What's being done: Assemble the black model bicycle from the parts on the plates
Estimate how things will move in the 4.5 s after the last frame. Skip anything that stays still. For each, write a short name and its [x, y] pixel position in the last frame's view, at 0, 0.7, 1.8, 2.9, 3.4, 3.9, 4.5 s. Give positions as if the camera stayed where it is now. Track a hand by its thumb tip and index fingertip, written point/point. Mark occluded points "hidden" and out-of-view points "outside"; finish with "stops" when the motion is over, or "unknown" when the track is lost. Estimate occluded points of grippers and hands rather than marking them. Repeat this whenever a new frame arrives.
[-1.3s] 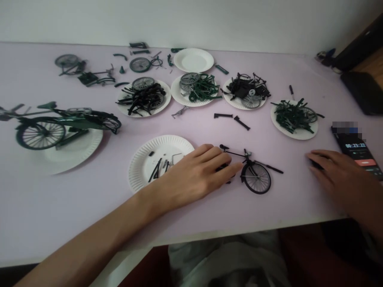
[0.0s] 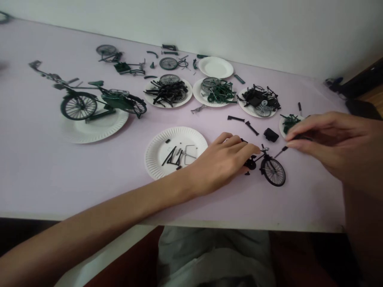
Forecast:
black model bicycle: [259, 161] [246, 156] [247, 159] stops
small black-handled screwdriver: [292, 143] [258, 143] [257, 144] [256, 146] [254, 147] [255, 148] [256, 150]
left hand: [249, 161]/[255, 153] [244, 163]/[245, 161] stops
right hand: [284, 140]/[294, 137] [259, 152]/[261, 147] [253, 148]/[259, 143] [251, 154]/[260, 148] [255, 150]/[249, 143] [248, 156]/[248, 144] [248, 156]/[254, 151]

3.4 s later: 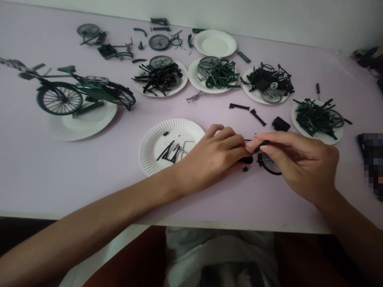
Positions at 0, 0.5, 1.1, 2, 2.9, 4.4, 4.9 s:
small black-handled screwdriver: [260, 147] [262, 149] [263, 149] [264, 147] [271, 154] [266, 153] [265, 154]
left hand: [247, 161]/[248, 157] [247, 160]/[246, 157] [247, 161]/[247, 157] [246, 164]/[250, 158] [245, 170]/[252, 162] stops
right hand: [262, 146]/[253, 138] [253, 153]/[252, 140] [252, 152]/[260, 147] [255, 148]/[255, 136] [259, 151]/[260, 151] [257, 152]/[258, 155] [254, 152]/[256, 154]

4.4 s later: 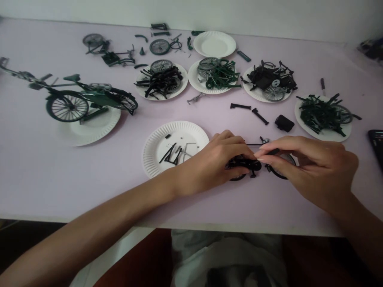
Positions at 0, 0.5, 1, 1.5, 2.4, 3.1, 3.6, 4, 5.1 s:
black model bicycle: [253, 163] [252, 163] [253, 165] [254, 166] [257, 166] [257, 168] [255, 168] [269, 166] [250, 174]
small black-handled screwdriver: [269, 153] [268, 154] [272, 154] [275, 155] [283, 155] [279, 155] [279, 157] [330, 149] [289, 158]
left hand: [249, 170]/[255, 164] [247, 171]/[254, 164] [249, 172]/[255, 166] [248, 174]/[256, 166] [250, 175]/[265, 171] [250, 175]/[263, 170] [250, 175]/[263, 172] [255, 176]/[265, 167] [243, 192]/[266, 181]
right hand: [260, 152]/[261, 155] [257, 153]/[260, 155] [252, 156]/[264, 157] [261, 158]/[252, 147] [273, 155]/[271, 157] [269, 157]/[268, 155] [265, 157]/[272, 164] [332, 129]/[313, 139] [266, 184]/[264, 157]

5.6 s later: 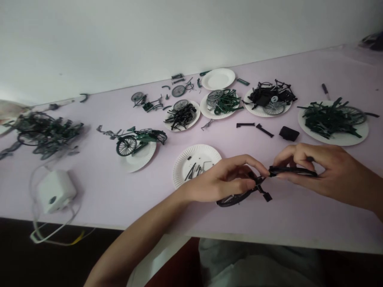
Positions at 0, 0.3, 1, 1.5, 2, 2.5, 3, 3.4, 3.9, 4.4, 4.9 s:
black model bicycle: [263, 177] [276, 182] [278, 191] [276, 189] [275, 189] [276, 190] [276, 193] stops
small black-handled screwdriver: [294, 162] [296, 159] [300, 152] [287, 166] [277, 166] [275, 164] [272, 164] [270, 166] [269, 166] [271, 171] [272, 171]
left hand: [258, 183]/[270, 177] [251, 175]/[256, 162] [256, 182]/[277, 177] [259, 186]/[274, 178] [260, 189]/[272, 179] [263, 191]/[271, 181] [259, 188]/[265, 183] [256, 187]/[264, 182] [257, 184]/[261, 183] [258, 185]/[265, 186] [257, 187]/[270, 185]

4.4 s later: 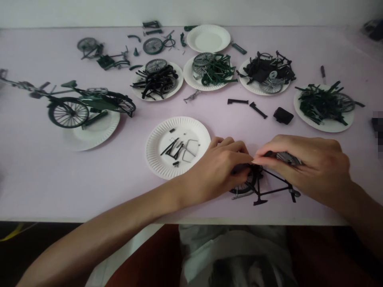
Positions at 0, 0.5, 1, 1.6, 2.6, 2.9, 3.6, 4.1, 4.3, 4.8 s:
black model bicycle: [263, 179] [264, 179] [264, 180] [264, 180] [265, 181] [272, 184] [301, 202] [305, 202] [314, 187] [299, 178]
small black-handled screwdriver: [267, 154] [268, 153] [269, 153] [270, 151] [278, 154] [284, 131] [303, 131] [322, 134] [363, 165] [333, 175]
left hand: [247, 169]/[254, 171] [246, 171]/[259, 170] [246, 171]/[255, 173] [247, 170]/[256, 171] [230, 173]/[229, 177] [236, 163]/[240, 166] [252, 188]/[273, 178] [271, 182]/[265, 167] [275, 190]/[278, 183] [270, 182]/[270, 173]
right hand: [256, 155]/[261, 159] [264, 156]/[244, 138] [255, 155]/[252, 154] [256, 154]/[264, 158] [260, 155]/[267, 160] [264, 134]/[277, 149] [279, 164]/[302, 151] [277, 176]/[318, 161] [288, 182]/[360, 183] [279, 173]/[312, 190]

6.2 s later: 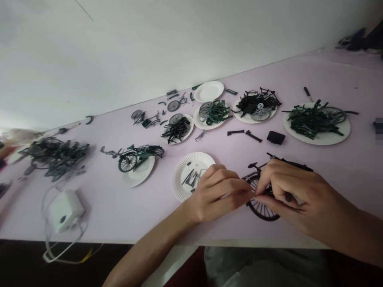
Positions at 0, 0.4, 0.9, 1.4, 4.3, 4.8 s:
black model bicycle: [272, 188] [260, 172] [255, 166] [250, 155] [247, 182] [247, 182]
small black-handled screwdriver: [288, 197] [286, 185] [281, 166] hidden [226, 137] [225, 152]
left hand: [248, 198]/[252, 197] [236, 175]/[237, 172] [236, 178]/[236, 168] [229, 166]/[222, 160] [122, 242]/[149, 223] unknown
right hand: [260, 194]/[288, 205] [259, 191]/[284, 194] [263, 167]/[282, 179] [258, 160]/[266, 156] [224, 148]/[238, 142] [227, 156]/[231, 149]

